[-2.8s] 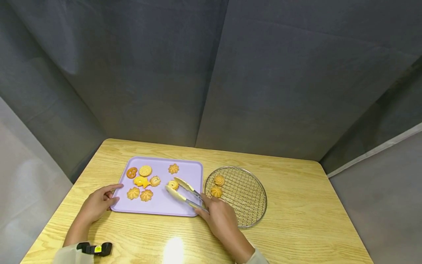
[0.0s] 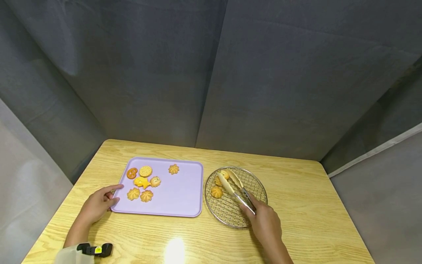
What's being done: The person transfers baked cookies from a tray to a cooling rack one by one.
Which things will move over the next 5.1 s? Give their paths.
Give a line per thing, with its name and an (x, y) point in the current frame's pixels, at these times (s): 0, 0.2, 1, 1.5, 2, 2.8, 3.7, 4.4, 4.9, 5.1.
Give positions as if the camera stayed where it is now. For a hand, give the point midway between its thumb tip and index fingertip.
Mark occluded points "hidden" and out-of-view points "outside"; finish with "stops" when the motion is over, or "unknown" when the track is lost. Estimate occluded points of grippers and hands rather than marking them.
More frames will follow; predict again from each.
metal tongs with cream tips: (239, 191) (241, 192) (245, 193) (247, 193) (239, 190) (228, 188) (216, 187) (208, 188) (203, 187) (201, 186)
right hand: (250, 197) (253, 197) (256, 198) (257, 198) (251, 195) (239, 192) (227, 189) (219, 190) (214, 188) (212, 188)

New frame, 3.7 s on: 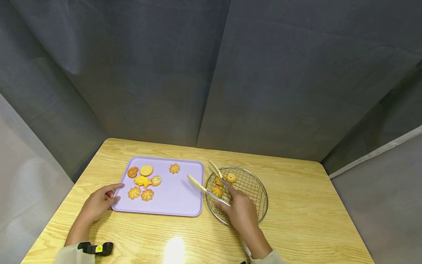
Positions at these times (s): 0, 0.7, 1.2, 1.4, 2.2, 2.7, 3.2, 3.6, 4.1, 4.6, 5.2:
metal tongs with cream tips: (216, 187) (209, 188) (203, 187) (202, 186) (194, 183) (191, 181) (187, 178) (187, 177) (188, 178) (190, 180) (192, 181)
right hand: (227, 189) (220, 189) (214, 188) (213, 188) (205, 184) (202, 183) (200, 179) (200, 179) (200, 180) (201, 181) (205, 184)

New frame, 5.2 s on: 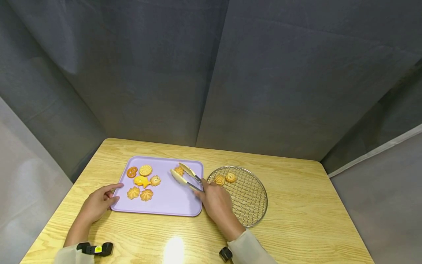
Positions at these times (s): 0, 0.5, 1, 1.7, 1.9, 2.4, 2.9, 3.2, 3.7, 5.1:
metal tongs with cream tips: (192, 181) (195, 183) (201, 185) (210, 190) (214, 192) (225, 195) (235, 198) (240, 200) (247, 206) (244, 204)
flower-shaped golden cookie: (179, 171) (182, 172) (187, 174) (196, 176) (200, 176) (210, 178) (221, 180) (226, 182) (231, 187) (230, 190)
right hand: (205, 183) (208, 185) (214, 188) (222, 193) (226, 195) (237, 199) (246, 202) (252, 204) (257, 210) (255, 208)

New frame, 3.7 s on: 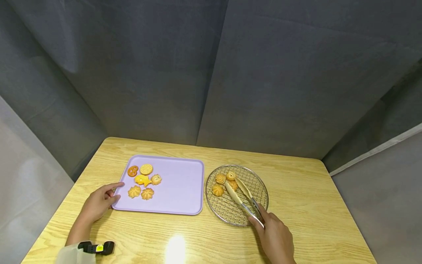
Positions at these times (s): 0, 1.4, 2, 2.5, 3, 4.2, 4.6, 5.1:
metal tongs with cream tips: (247, 205) (245, 203) (238, 203) (233, 204) (226, 204) (196, 202) (190, 203) (183, 202)
right hand: (258, 209) (256, 207) (251, 206) (245, 206) (237, 205) (210, 204) (204, 204) (197, 204)

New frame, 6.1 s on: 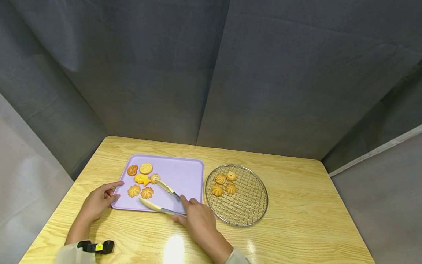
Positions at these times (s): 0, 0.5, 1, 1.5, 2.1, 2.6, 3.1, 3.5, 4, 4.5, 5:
metal tongs with cream tips: (169, 201) (165, 200) (164, 201) (166, 200) (173, 201) (178, 200) (185, 201) (193, 201) (203, 201) (217, 199) (229, 198)
flower-shaped golden cookie: (147, 193) (147, 193) (148, 192) (149, 192) (155, 190) (160, 189) (166, 189) (174, 187) (185, 185) (198, 181) (212, 178)
right hand: (184, 204) (181, 203) (181, 204) (182, 203) (188, 203) (194, 203) (201, 204) (208, 204) (218, 205) (230, 202) (241, 201)

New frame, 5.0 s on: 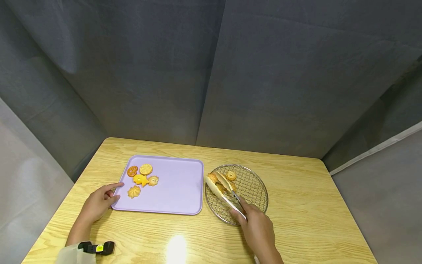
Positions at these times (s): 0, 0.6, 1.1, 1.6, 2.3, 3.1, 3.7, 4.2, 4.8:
metal tongs with cream tips: (229, 197) (246, 194) (254, 193) (256, 193) (256, 193) (249, 192) (234, 192) (222, 191) (204, 192)
flower-shaped golden cookie: (212, 178) (231, 176) (240, 175) stops
right hand: (241, 201) (257, 199) (266, 198) (269, 198) (269, 198) (261, 196) (246, 195) (234, 194) (217, 194)

